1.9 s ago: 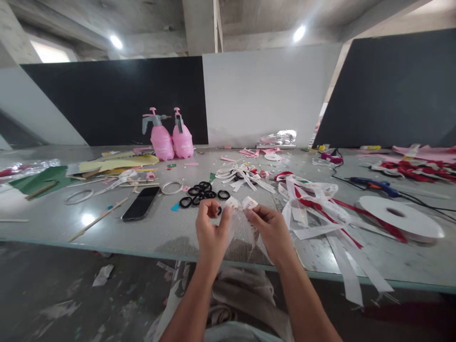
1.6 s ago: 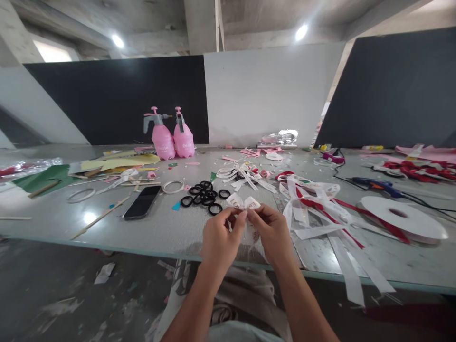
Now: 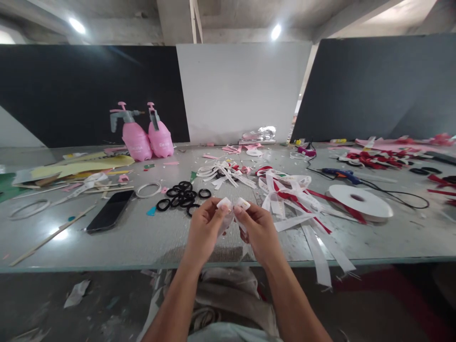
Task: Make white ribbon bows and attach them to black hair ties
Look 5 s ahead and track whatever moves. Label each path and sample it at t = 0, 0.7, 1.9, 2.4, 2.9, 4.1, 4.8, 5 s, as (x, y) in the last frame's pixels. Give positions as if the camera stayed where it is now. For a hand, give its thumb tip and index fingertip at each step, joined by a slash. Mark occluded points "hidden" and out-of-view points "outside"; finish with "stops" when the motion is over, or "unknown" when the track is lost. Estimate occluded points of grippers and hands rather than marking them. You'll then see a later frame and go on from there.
white ribbon bow: (233, 207) (232, 213) (232, 190) (228, 171) (220, 171) (211, 177) stops
blue hot glue gun: (342, 175) (342, 175) (342, 175) (348, 169) (302, 113) (226, 165) stops
left hand: (228, 206)/(227, 210) (226, 210)/(222, 221) (232, 187)/(227, 192) (228, 169)/(223, 172) (220, 168)/(215, 169) (210, 172)/(206, 173) stops

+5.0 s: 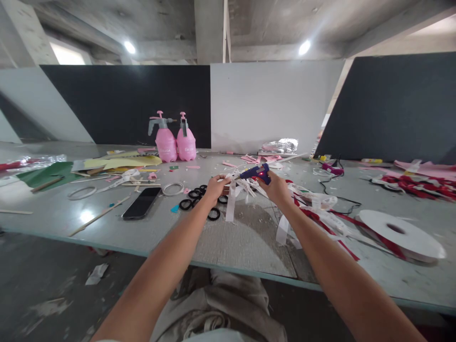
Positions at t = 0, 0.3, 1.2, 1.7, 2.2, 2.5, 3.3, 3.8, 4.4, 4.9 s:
white ribbon bow: (233, 181) (233, 182) (230, 181) (231, 181) (222, 174) (208, 162) (226, 179) (228, 182) (234, 176) (236, 176)
blue hot glue gun: (257, 173) (257, 173) (354, 109) (333, 159) (320, 188) stops
black hair tie: hidden hidden hidden hidden hidden (222, 200) (239, 182) (237, 184) stops
left hand: (233, 179)/(228, 179) (232, 178)/(228, 179) (231, 178)/(227, 179) (231, 177)/(228, 178) (221, 169)/(218, 171) (204, 164)/(202, 165) (225, 176)/(222, 176) (232, 177)/(228, 178) (236, 180)/(232, 177) (238, 183)/(237, 179)
right hand: (259, 180)/(263, 179) (259, 180)/(263, 178) (344, 121)/(343, 124) unknown

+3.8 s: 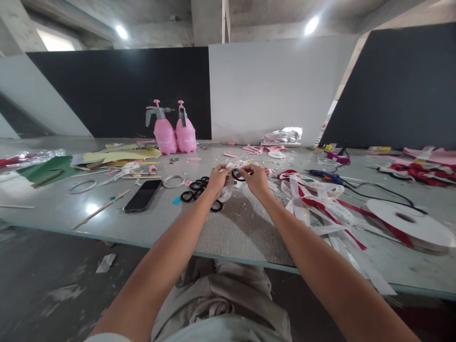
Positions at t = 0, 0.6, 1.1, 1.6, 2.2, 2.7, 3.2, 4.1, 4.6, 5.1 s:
white ribbon bow: (229, 172) (236, 166) (238, 165) (239, 166) (239, 166) (236, 166) (235, 169) (232, 170) (241, 167) (243, 172)
black hair tie: (239, 175) (238, 176) (239, 176) (239, 176) (238, 178) (235, 173) (232, 171) (235, 177) (251, 173) (240, 177)
left hand: (234, 167)/(229, 169) (238, 169)/(234, 167) (240, 173)/(239, 169) (239, 171)/(239, 168) (239, 170)/(239, 170) (233, 168)/(230, 169) (232, 174)/(230, 167) (233, 168)/(229, 164) (228, 168)/(229, 168) (243, 174)/(241, 172)
right hand: (240, 169)/(240, 172) (241, 170)/(244, 163) (242, 169)/(244, 173) (241, 171)/(243, 176) (240, 171)/(243, 176) (244, 169)/(245, 167) (238, 170)/(240, 173) (236, 174)/(240, 176) (252, 164)/(253, 166) (243, 172)/(241, 176)

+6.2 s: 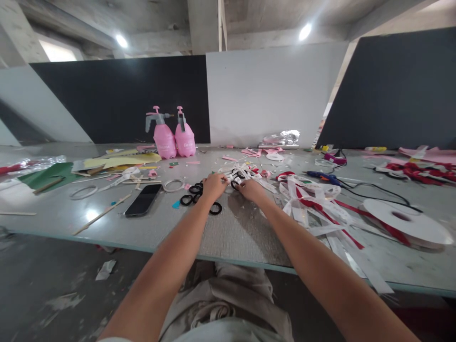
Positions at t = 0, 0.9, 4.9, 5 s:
white ribbon bow: (235, 177) (249, 159) hidden hidden
left hand: (229, 182)/(227, 183) (217, 163)/(223, 167) (218, 164)/(221, 171) (218, 164)/(221, 171)
right hand: (237, 187)/(240, 190) (249, 160)/(250, 165) unknown

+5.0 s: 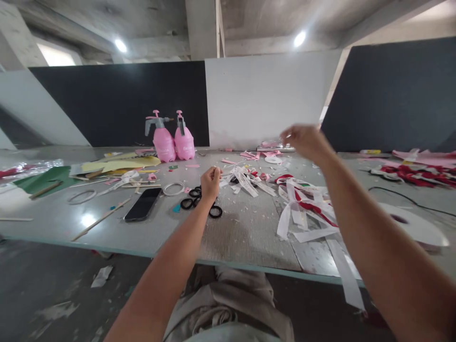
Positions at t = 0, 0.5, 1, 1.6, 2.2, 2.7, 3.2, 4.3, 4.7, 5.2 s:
white ribbon strip: hidden (294, 183) (289, 165) (238, 187) (245, 182) stops
left hand: (219, 168)/(222, 175) (219, 169)/(223, 175) (220, 170)/(224, 176) (242, 180)/(242, 190) (242, 182)/(238, 188) (242, 181)/(239, 188) (240, 184)/(240, 188) (242, 185)/(243, 189) (240, 186)/(243, 190) (238, 185)/(242, 186)

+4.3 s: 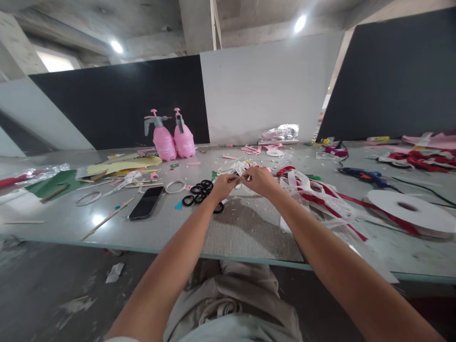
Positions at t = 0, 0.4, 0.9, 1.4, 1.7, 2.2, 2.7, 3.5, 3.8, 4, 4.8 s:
right hand: (245, 179)/(244, 181) (244, 180)/(243, 181) (248, 175)/(246, 177) (250, 174)/(245, 173) (244, 176)/(244, 178) (244, 180)/(243, 179) (241, 181)/(239, 179) (259, 169)/(258, 175) (244, 174)/(242, 169) (236, 179)/(244, 187) (250, 169)/(256, 177)

